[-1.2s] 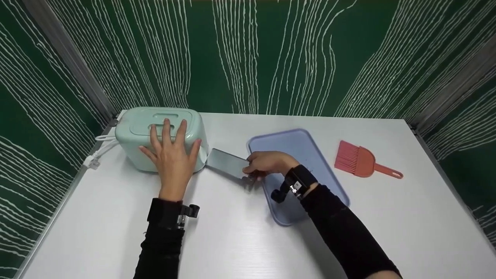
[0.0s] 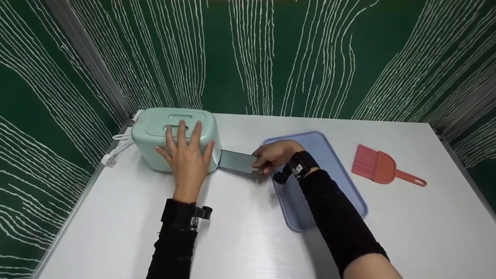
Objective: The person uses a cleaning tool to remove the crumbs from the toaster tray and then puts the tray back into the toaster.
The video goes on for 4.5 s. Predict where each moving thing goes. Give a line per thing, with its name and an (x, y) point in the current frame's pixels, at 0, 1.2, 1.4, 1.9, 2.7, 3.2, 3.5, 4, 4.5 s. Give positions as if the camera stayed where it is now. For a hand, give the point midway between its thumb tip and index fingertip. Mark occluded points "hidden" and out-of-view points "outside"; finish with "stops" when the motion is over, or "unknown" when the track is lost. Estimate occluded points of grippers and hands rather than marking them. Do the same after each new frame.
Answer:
gray metal toaster crumb tray: (241, 162) (241, 161) (241, 161) (241, 160) (232, 158) (227, 157) stops
right hand: (262, 165) (261, 159) (262, 159) (262, 159) (250, 155) (246, 151) (244, 154) stops

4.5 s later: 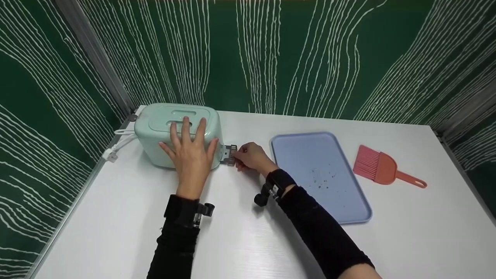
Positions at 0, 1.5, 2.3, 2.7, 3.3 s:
right hand: (245, 155) (237, 155) (236, 154) (235, 154) (233, 157)

